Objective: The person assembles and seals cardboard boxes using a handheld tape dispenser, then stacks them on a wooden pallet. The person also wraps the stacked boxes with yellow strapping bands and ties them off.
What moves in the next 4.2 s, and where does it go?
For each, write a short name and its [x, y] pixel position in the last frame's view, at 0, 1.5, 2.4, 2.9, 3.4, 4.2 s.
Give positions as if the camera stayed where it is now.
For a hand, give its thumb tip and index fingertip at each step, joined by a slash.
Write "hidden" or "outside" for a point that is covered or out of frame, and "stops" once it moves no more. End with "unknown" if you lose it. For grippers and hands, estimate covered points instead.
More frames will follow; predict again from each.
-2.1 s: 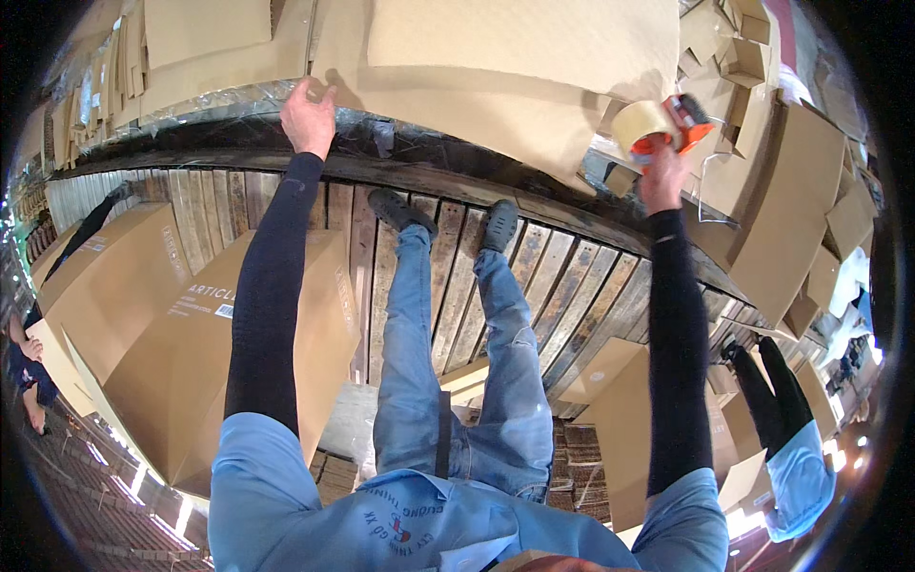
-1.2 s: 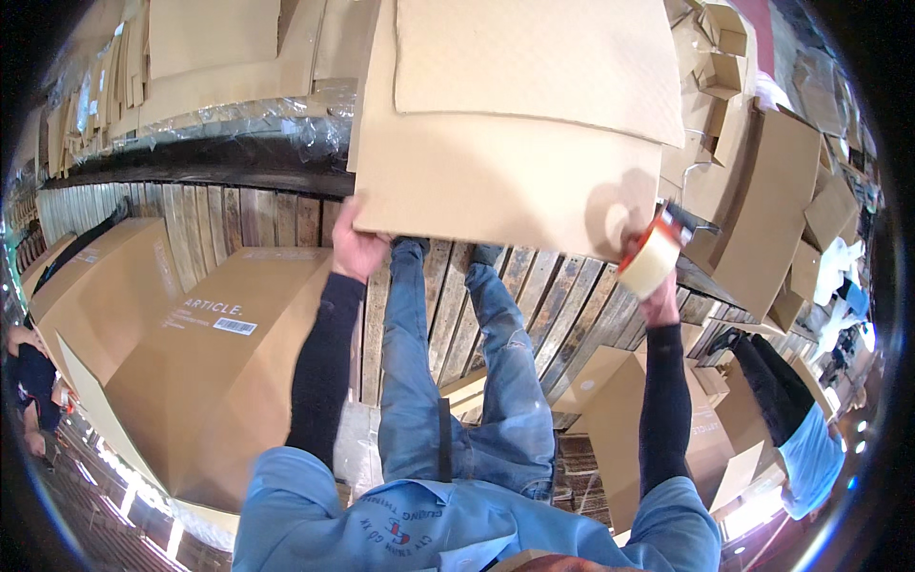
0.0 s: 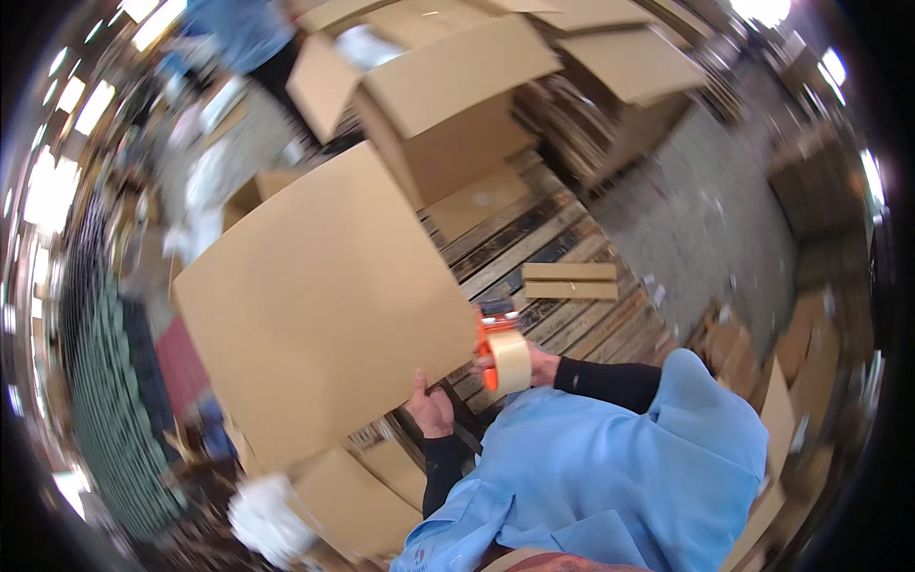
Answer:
orange tape dispenser with clear tape roll: [502, 347] [510, 55] [464, 44] [476, 38] [484, 39] [539, 39]
flat square cardboard sheet: [326, 307] [413, 13] [400, 10] [398, 21] [392, 7] [392, 7]
large ARTICLE cardboard box: [436, 93] [436, 93] [436, 93] [436, 93] [436, 93] [414, 99]
left hand: [417, 375]/[403, 361] [382, 100]/[377, 99] [366, 101]/[350, 108] [377, 44]/[360, 48] [376, 49]/[364, 50] [386, 85]/[363, 74]
right hand: [486, 346]/[473, 348] [512, 51]/[500, 48] [466, 43]/[458, 39] [473, 39]/[464, 31] [480, 36]/[477, 31] [526, 36]/[519, 28]

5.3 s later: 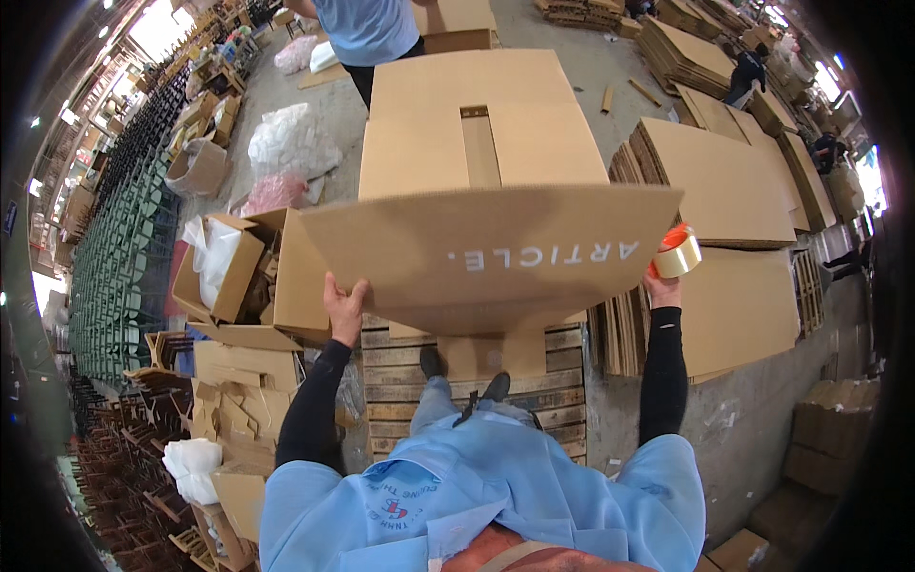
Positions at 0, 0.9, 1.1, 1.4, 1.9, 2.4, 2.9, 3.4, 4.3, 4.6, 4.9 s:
orange tape dispenser with clear tape roll: [675, 253] [527, 232] [527, 244] [546, 263] [541, 263] [497, 254] [497, 258] [497, 258] [497, 258] [497, 258] [503, 263]
large ARTICLE cardboard box: [483, 200] [481, 195] [487, 192] [495, 202] [488, 218] [501, 227] [484, 223] [481, 225] [514, 241] [512, 229] [503, 221]
left hand: [364, 278]/[351, 265] [288, 228]/[304, 226] [358, 209]/[391, 212] [374, 185]/[403, 186] [353, 121]/[386, 134] [393, 224]/[385, 229] [346, 200]/[351, 191] [382, 187]/[353, 173] [483, 134]/[471, 137] [484, 128]/[473, 132] [488, 128]/[484, 129]
right hand: [676, 249]/[665, 237] [521, 224]/[515, 215] [524, 233]/[522, 223] [551, 247]/[546, 237] [538, 256]/[545, 248] [514, 239]/[545, 213] [601, 177]/[620, 191] [603, 181]/[620, 197] [670, 346]/[662, 347] [642, 291]/[665, 297] [523, 283]/[537, 270]

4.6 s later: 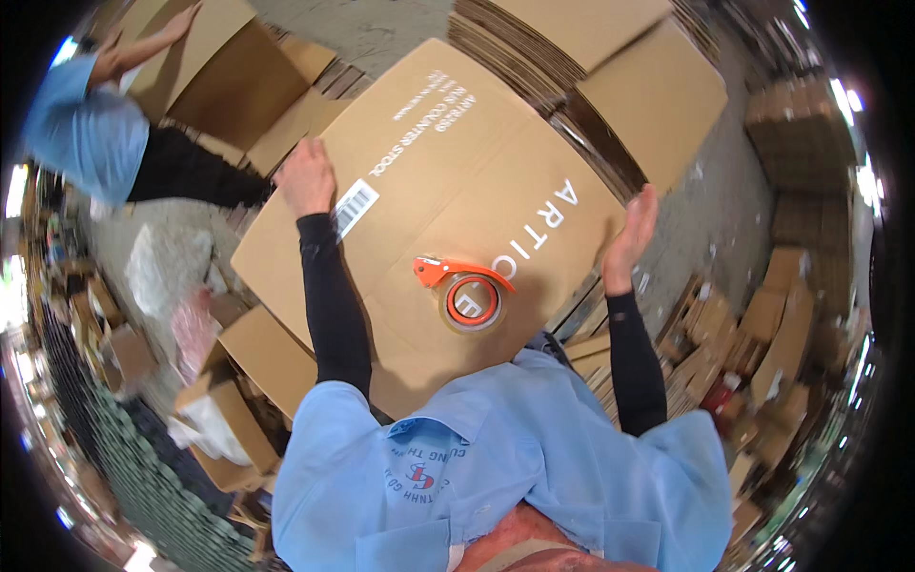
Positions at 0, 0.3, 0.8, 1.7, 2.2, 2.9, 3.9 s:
orange tape dispenser with clear tape roll: [466, 292] [471, 287] [349, 143] [388, 184] [484, 290] [559, 346] [553, 140]
large ARTICLE cardboard box: [436, 222] [421, 225] [439, 247] stops
left hand: [320, 141]/[312, 151] [324, 137]/[321, 139] [324, 134]/[323, 128] [359, 119]/[351, 118] [353, 118]/[337, 118] [555, 291]/[543, 248] [464, 240]/[415, 232]
right hand: [616, 208]/[634, 190] [498, 281]/[499, 255] [385, 114]/[363, 78] [392, 164]/[384, 154] [518, 292]/[501, 270] [582, 354]/[566, 339] [563, 111]/[521, 93]

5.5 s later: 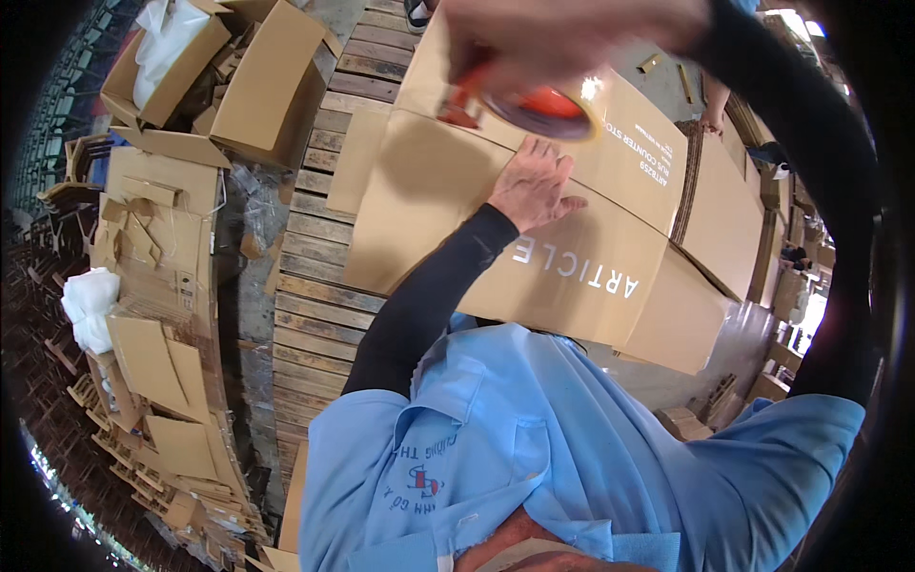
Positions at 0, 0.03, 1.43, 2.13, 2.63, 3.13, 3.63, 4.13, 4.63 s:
orange tape dispenser with clear tape roll: [522, 103] [550, 114] [654, 258] [657, 211] [658, 170] [684, 213] [675, 190] [606, 305] [663, 313]
left hand: [583, 200]/[560, 163] [579, 199]/[557, 167] [620, 299]/[604, 261] [600, 300]/[592, 259] [627, 299]/[623, 285] [649, 250]/[639, 213] [606, 248]/[611, 201] [660, 246]/[658, 207] [573, 147]/[543, 115]
right hand: [512, 105]/[495, 85] [544, 114]/[525, 91] [658, 276]/[659, 267] [626, 246]/[625, 242] [667, 177]/[663, 166] [690, 234]/[684, 218] [641, 195]/[640, 192] [611, 309]/[610, 291] [666, 332]/[668, 315]

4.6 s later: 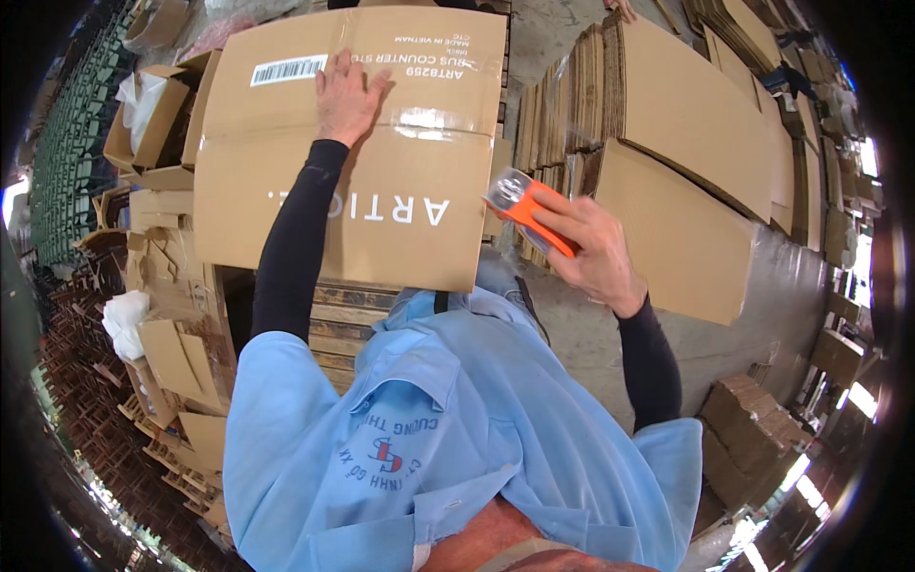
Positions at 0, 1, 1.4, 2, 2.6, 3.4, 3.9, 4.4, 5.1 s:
orange tape dispenser with clear tape roll: [532, 212] [509, 210] [529, 216] [534, 58] [524, 74] [513, 271] [479, 373] [469, 368] [543, 373]
left hand: [387, 77]/[359, 65] [485, 282]/[475, 234] [545, 263]/[542, 247] [449, 95]/[445, 75] [534, 46]/[516, 33] [521, 38]/[516, 32] [509, 21]/[501, 2] [517, 169]/[528, 169] [433, 317]/[445, 308]
right hand: [554, 240]/[539, 211] [524, 236]/[516, 226] [535, 209]/[530, 198] [529, 36]/[530, 26] [528, 69]/[532, 54] [520, 299]/[525, 257] [472, 399]/[483, 371] [468, 383]/[478, 357] [544, 372]/[546, 357]

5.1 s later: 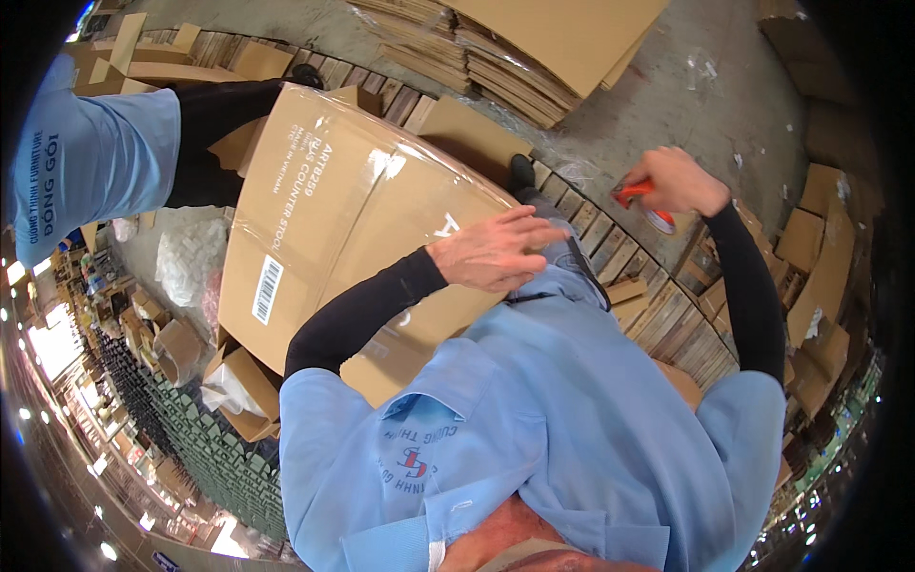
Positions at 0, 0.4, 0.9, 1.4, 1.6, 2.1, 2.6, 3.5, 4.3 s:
orange tape dispenser with clear tape roll: [648, 202] [639, 225] [628, 234] [657, 297] [650, 273] [663, 262] [685, 281] [712, 261] [286, 400]
large ARTICLE cardboard box: [357, 229] [357, 229] [357, 229] [357, 229] [357, 229] [357, 229] [357, 229] [361, 244] [368, 266]
left hand: [526, 275]/[524, 260] [330, 102]/[321, 98] [306, 90]/[290, 83] [523, 213]/[525, 197] [539, 242]/[536, 233] [461, 185]/[429, 167] [347, 157]/[332, 144] [279, 97]/[274, 87] [362, 380]/[363, 374]
right hand: [647, 200]/[635, 188] [649, 220]/[636, 206] [639, 229]/[626, 213] [666, 296]/[659, 277] [660, 272]/[650, 253] [671, 258]/[663, 242] [694, 278]/[687, 261] [715, 264]/[711, 246] [285, 401]/[259, 399]

